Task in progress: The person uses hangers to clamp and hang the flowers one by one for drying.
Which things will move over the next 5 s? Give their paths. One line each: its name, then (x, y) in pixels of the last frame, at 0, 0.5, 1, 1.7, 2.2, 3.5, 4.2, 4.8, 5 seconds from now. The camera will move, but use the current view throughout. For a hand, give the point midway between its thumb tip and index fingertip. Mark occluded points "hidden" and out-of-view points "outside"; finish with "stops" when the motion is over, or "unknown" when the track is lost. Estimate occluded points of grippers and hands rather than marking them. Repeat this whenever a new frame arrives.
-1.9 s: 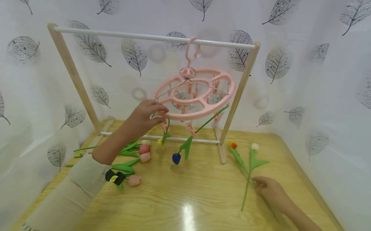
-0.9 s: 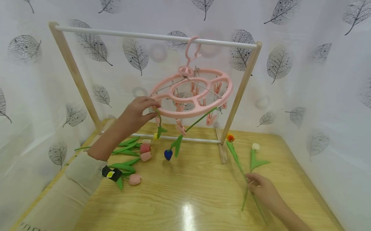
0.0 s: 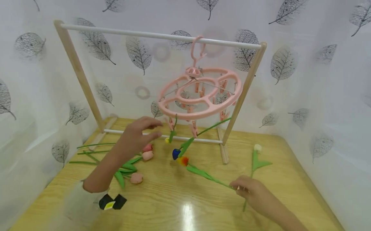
orange tulip: (220, 183) (205, 177) (205, 170) (200, 157) (196, 144) (197, 146) (200, 150) (206, 149) (214, 144)
left hand: (164, 131) (204, 169) (207, 170) (202, 154) (197, 144) (198, 145) (199, 146) (194, 140) (195, 130)
right hand: (232, 190) (218, 173) (211, 163) (225, 156) (218, 150) (197, 155) (199, 154) (204, 152) (212, 148)

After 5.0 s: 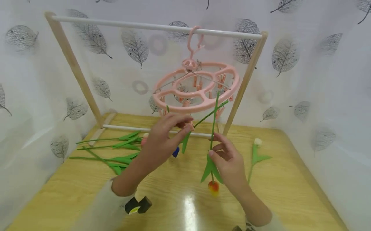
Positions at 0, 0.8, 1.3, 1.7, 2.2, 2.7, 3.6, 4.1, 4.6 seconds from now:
orange tulip: (212, 140) (226, 135) (225, 135) (223, 135) stops
left hand: (193, 126) (218, 102) (206, 107) (188, 107) (169, 103) (168, 100) (183, 116) (187, 110) (192, 113)
right hand: (210, 143) (224, 138) (223, 137) stops

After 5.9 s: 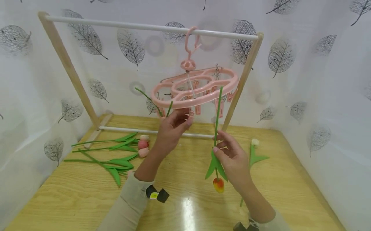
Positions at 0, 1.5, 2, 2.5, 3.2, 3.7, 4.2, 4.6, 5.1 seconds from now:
orange tulip: (216, 137) (206, 122) stops
right hand: (215, 141) (205, 124) stops

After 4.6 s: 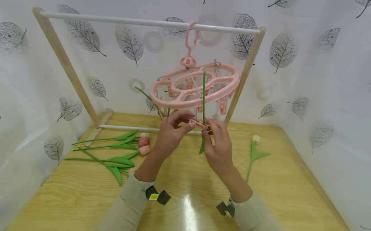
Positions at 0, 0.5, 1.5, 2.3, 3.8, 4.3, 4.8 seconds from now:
orange tulip: (204, 119) (205, 119) (206, 120) (205, 120) (195, 126) stops
left hand: (194, 120) (194, 120) (194, 119) (194, 119) (194, 115) (193, 117) (192, 98)
right hand: (204, 125) (205, 125) (205, 124) (203, 125) (205, 125) (215, 124) (248, 146)

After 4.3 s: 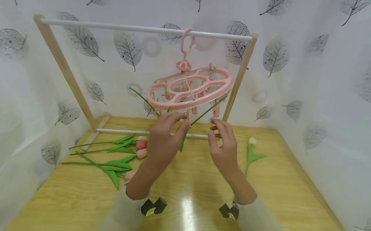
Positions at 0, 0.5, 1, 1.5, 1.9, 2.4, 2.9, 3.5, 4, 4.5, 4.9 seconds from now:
white tulip: (247, 167) (247, 167) (247, 167) (247, 170) (248, 169) (250, 167) (250, 165) (231, 167) (224, 165) (207, 168) (202, 161)
left hand: (189, 119) (188, 100) (193, 107) (191, 108) (188, 107) (185, 106) (183, 104) (183, 103) (186, 137) (205, 164) (203, 163)
right hand: (211, 126) (244, 147) (250, 162) (246, 169) (249, 168) (251, 168) (251, 168) (235, 170) (228, 165) (212, 166) (208, 161)

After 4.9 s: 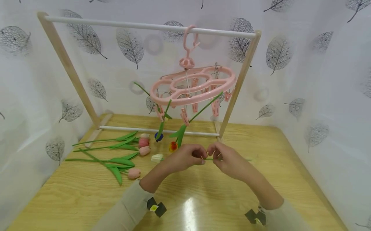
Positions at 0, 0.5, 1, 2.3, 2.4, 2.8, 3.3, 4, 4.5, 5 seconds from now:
white tulip: (206, 158) (205, 158) (205, 153) (196, 140) (195, 138) (190, 137) (191, 137) (192, 139) (194, 140) (208, 133)
left hand: (206, 161) (206, 159) (207, 154) (199, 134) (198, 133) (192, 128) (192, 128) (191, 128) (193, 130) (192, 121)
right hand: (211, 159) (210, 155) (215, 141) (210, 145) (207, 145) (191, 152) (191, 150) (193, 148) (193, 148) (206, 140)

